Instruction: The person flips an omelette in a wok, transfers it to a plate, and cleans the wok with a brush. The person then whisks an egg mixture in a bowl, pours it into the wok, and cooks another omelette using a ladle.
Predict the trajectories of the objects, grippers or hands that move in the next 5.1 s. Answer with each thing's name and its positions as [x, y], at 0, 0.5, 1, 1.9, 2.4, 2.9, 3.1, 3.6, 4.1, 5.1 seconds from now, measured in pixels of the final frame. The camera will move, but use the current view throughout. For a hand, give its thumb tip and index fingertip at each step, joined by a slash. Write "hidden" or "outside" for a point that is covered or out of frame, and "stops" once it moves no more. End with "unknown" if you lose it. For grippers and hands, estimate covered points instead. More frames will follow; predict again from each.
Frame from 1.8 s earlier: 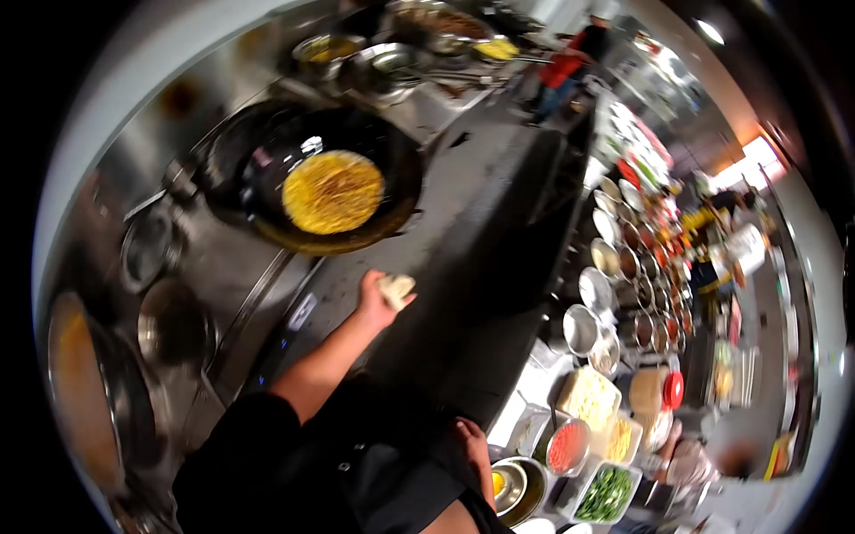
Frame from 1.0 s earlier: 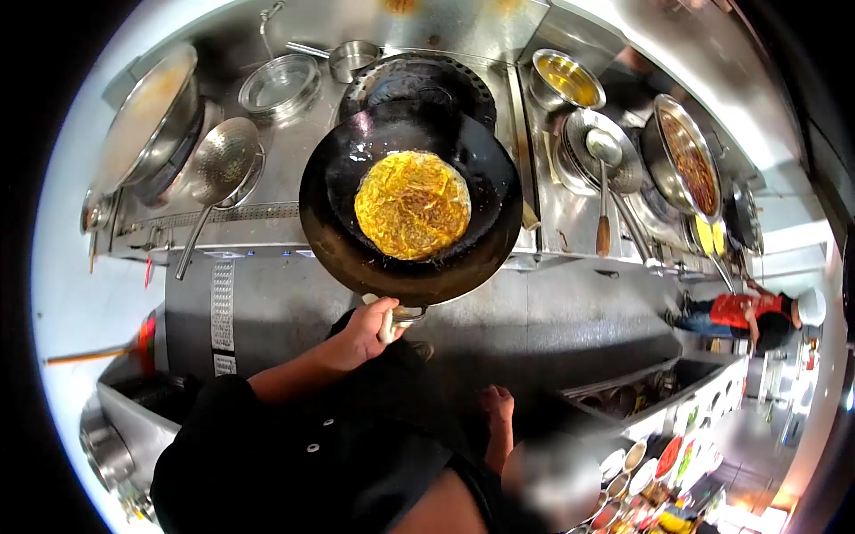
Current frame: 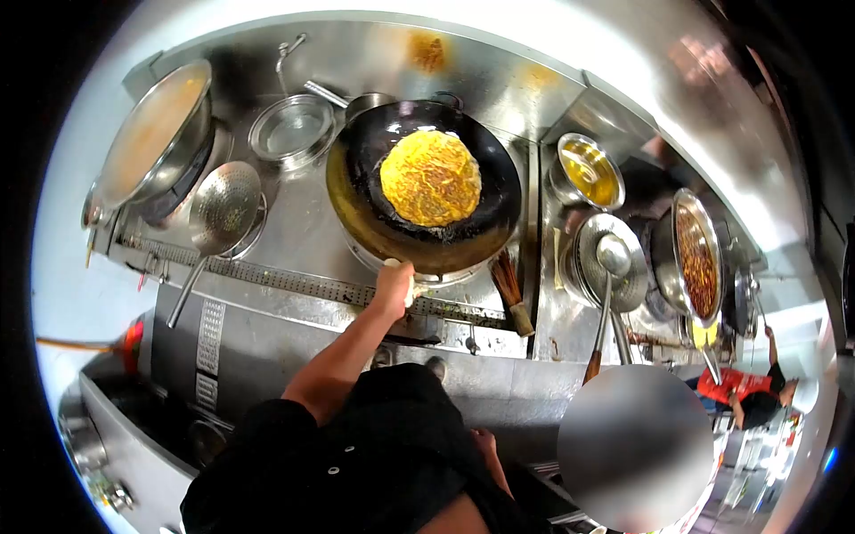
black wok: [423, 187] [410, 191] [427, 249] [379, 189] [369, 212] [405, 241] [420, 210] [417, 229] [420, 241] [421, 210]
yellow omelette: [430, 178] [373, 227] [446, 235] [395, 212] [403, 222] [445, 228] [413, 247] [443, 240] [445, 204] [392, 254]
white cloth: [405, 283] [372, 290] [376, 375] [390, 326] [398, 301] [402, 305] [404, 306] [355, 350] [402, 362] [386, 309]
left hand: [412, 267]/[410, 271] [374, 270]/[379, 275] [376, 344]/[380, 348] [417, 284]/[417, 284] [394, 279]/[398, 285] [359, 338]/[370, 334] [405, 289]/[403, 284] [352, 323]/[363, 324] [395, 351]/[394, 351] [387, 290]/[388, 294]
right hand: [471, 428]/[472, 430] [525, 397]/[519, 398] [526, 395]/[521, 394] [397, 352]/[397, 355] [403, 351]/[403, 353] [499, 374]/[496, 375] [509, 397]/[506, 398] [511, 392]/[508, 393] [514, 401]/[512, 406] [509, 403]/[506, 403]

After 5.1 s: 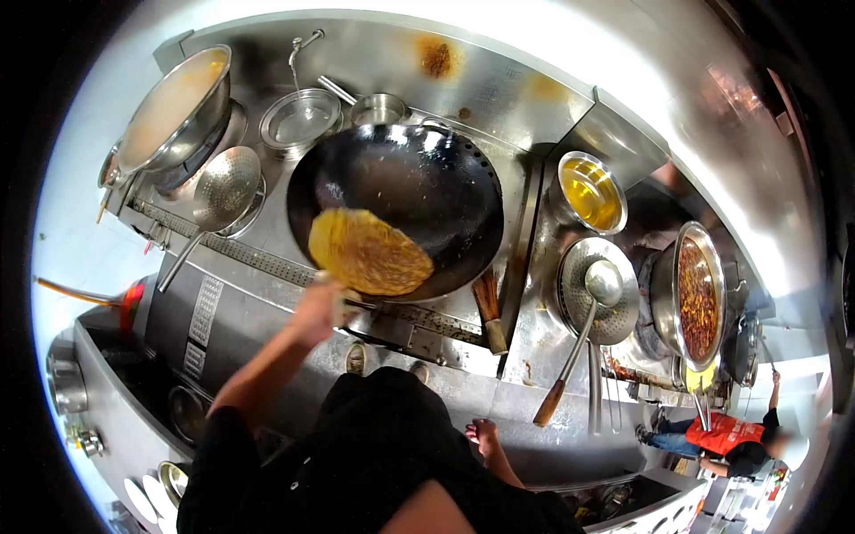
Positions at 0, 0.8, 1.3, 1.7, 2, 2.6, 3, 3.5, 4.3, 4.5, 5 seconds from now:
black wok: [395, 211] [401, 198] [391, 212] [398, 248] [402, 208] [388, 194] [396, 231] [414, 202] [409, 228] [417, 221] [427, 190]
yellow omelette: [370, 252] [377, 202] [373, 256] [444, 224] [375, 248] [377, 236] [436, 198] [396, 188] [413, 180] [443, 224] [422, 179]
white cloth: [339, 303] [380, 313] [314, 303] [320, 364] [347, 299] [313, 278] [350, 351] [385, 314] [373, 342] [352, 315] [387, 274]
left hand: [343, 285]/[344, 288] [388, 308]/[374, 298] [321, 274]/[327, 283] [324, 342]/[329, 349] [350, 277]/[356, 276] [314, 253]/[322, 261] [347, 343]/[349, 346] [392, 312]/[386, 302] [377, 339]/[378, 337] [351, 291]/[356, 295] [389, 255]/[394, 260]
right hand: [474, 420]/[472, 420] [476, 415]/[471, 416] [476, 415]/[474, 418] [474, 416]/[471, 417] [474, 417]/[471, 418] [479, 414]/[479, 416] [476, 407]/[473, 409] [473, 414]/[471, 416] [476, 414]/[474, 414] [529, 390]/[510, 386] [557, 376]/[563, 359]

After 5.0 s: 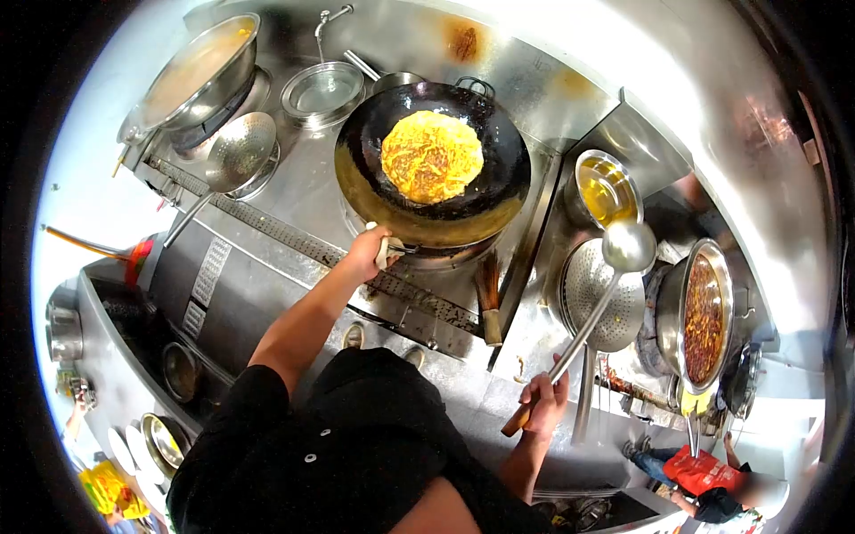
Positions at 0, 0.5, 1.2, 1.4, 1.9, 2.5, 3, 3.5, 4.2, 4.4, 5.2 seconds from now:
black wok: [433, 166] [395, 183] [374, 211] [364, 192] [407, 163] [404, 159] [412, 161] [386, 177] [389, 174] [376, 180] [491, 243]
yellow omelette: [432, 156] [431, 175] [458, 114] [442, 173] [431, 179] [426, 180] [443, 189] [427, 183] [429, 183] [426, 189] [471, 213]
white cloth: [385, 248] [376, 265] [359, 317] [363, 284] [384, 250] [349, 278] [392, 251] [378, 277] [373, 280] [362, 295] [379, 328]
steel ladle with wooden handle: [588, 324] [456, 279] [467, 234] [480, 279] [512, 248] [482, 205] [512, 248] [511, 267] [479, 292] [514, 230] [644, 224]
left hand: [389, 229]/[394, 235] [378, 244]/[381, 250] [364, 310]/[367, 300] [363, 260]/[368, 269] [387, 227]/[391, 240] [347, 256]/[352, 264] [396, 232]/[397, 239] [384, 254]/[384, 256] [377, 261]/[384, 267] [367, 274]/[372, 277] [400, 305]/[399, 293]
right hand: [545, 375]/[554, 358] [492, 362]/[498, 327] [479, 317]/[491, 285] [525, 375]/[528, 338] [566, 309]/[560, 275] [531, 253]/[517, 221] [522, 328]/[534, 299] [483, 355]/[485, 365] [447, 368]/[454, 376] [477, 317]/[490, 312] [653, 305]/[658, 300]

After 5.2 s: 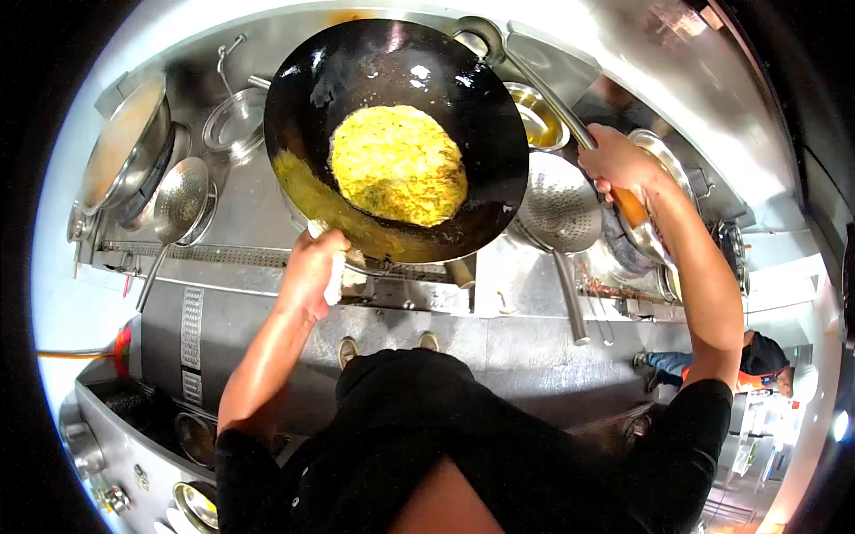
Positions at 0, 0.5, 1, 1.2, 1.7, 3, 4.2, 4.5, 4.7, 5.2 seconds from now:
black wok: [397, 140] [552, 150] [569, 146] [552, 132] [498, 96] [324, 256] [325, 241] stops
yellow omelette: [398, 166] [547, 188] [561, 202] [553, 200] [545, 201] stops
white cloth: [334, 270] [505, 231] [531, 215] [520, 199] [474, 164] [330, 381] [332, 433] [294, 459] [265, 470] [225, 443]
steel ladle with wooden handle: [548, 104] [635, 170] [642, 187] [629, 172] [594, 129] [412, 305] [380, 305] [372, 302] [350, 260] [177, 245]
left hand: [344, 238]/[343, 233] [520, 203]/[517, 203] [547, 195]/[539, 180] [534, 182]/[522, 168] [490, 146]/[473, 137] [329, 368]/[331, 364] [330, 429]/[328, 426] [290, 456]/[288, 452] [256, 465]/[257, 461] [217, 439]/[217, 433]
right hand: [581, 160]/[584, 154] [646, 219]/[647, 218] [647, 226]/[648, 227] [634, 212]/[634, 212] [605, 172]/[608, 168] [464, 370]/[471, 364] [435, 344]/[414, 358] [410, 361]/[410, 360] [397, 362]/[390, 353] [167, 287]/[170, 290]

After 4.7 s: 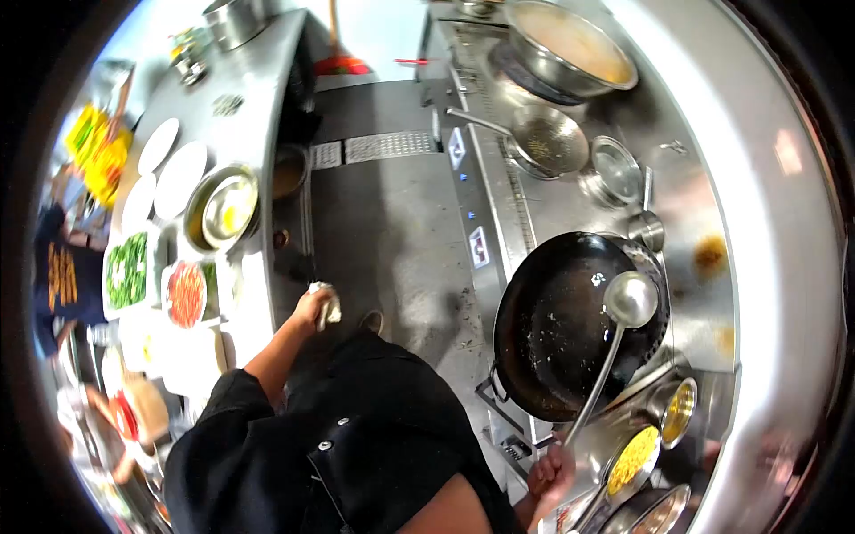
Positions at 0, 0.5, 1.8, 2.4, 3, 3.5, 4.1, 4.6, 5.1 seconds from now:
white cloth: [326, 304] [342, 250] [247, 251] [241, 245] [239, 247] [301, 289] [245, 272] [162, 236] [174, 285]
steel ladle with wooden handle: [603, 374] [550, 176] hidden [534, 164] stops
small steel bowl: [230, 210] [230, 210] [222, 211] [224, 166] [218, 216] [223, 218] stops
left hand: [329, 294]/[333, 293] [344, 239]/[350, 237] [228, 243]/[230, 243] [224, 238]/[226, 242] [221, 240]/[224, 239] [297, 273]/[301, 272] [233, 260]/[241, 260] [152, 215]/[163, 216] [164, 271]/[181, 262]
right hand: [556, 443]/[558, 434] [536, 187]/[535, 192] [207, 181]/[206, 179] [223, 155]/[222, 153] [216, 203]/[216, 201] [241, 223]/[247, 222] [486, 422]/[483, 416] [270, 203]/[268, 207] [235, 183]/[235, 193]

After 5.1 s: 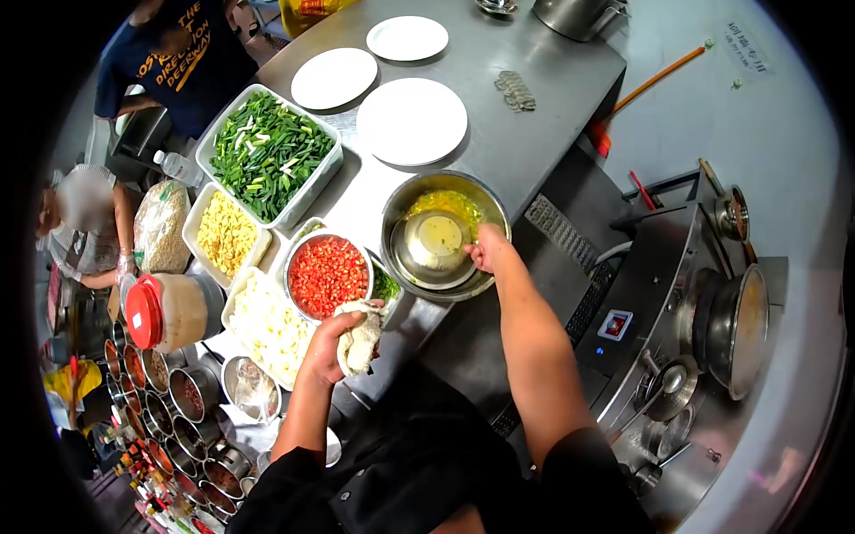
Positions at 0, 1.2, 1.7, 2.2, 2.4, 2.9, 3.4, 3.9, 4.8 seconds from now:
black wok: [579, 523] [579, 523] outside [607, 531] outside outside outside outside outside
white cloth: [358, 338] [524, 484] outside [568, 531] [583, 533] outside outside outside outside
small steel bowl: [434, 248] [454, 259] [454, 259] [454, 259] [454, 259] [454, 259] [454, 259] [454, 259] hidden
left hand: [356, 314]/[379, 305] [533, 482]/[532, 482] outside [576, 531]/[576, 528] [591, 533]/[589, 529] outside outside outside outside
right hand: [481, 228]/[469, 233] outside/[544, 531] outside outside outside outside outside outside outside

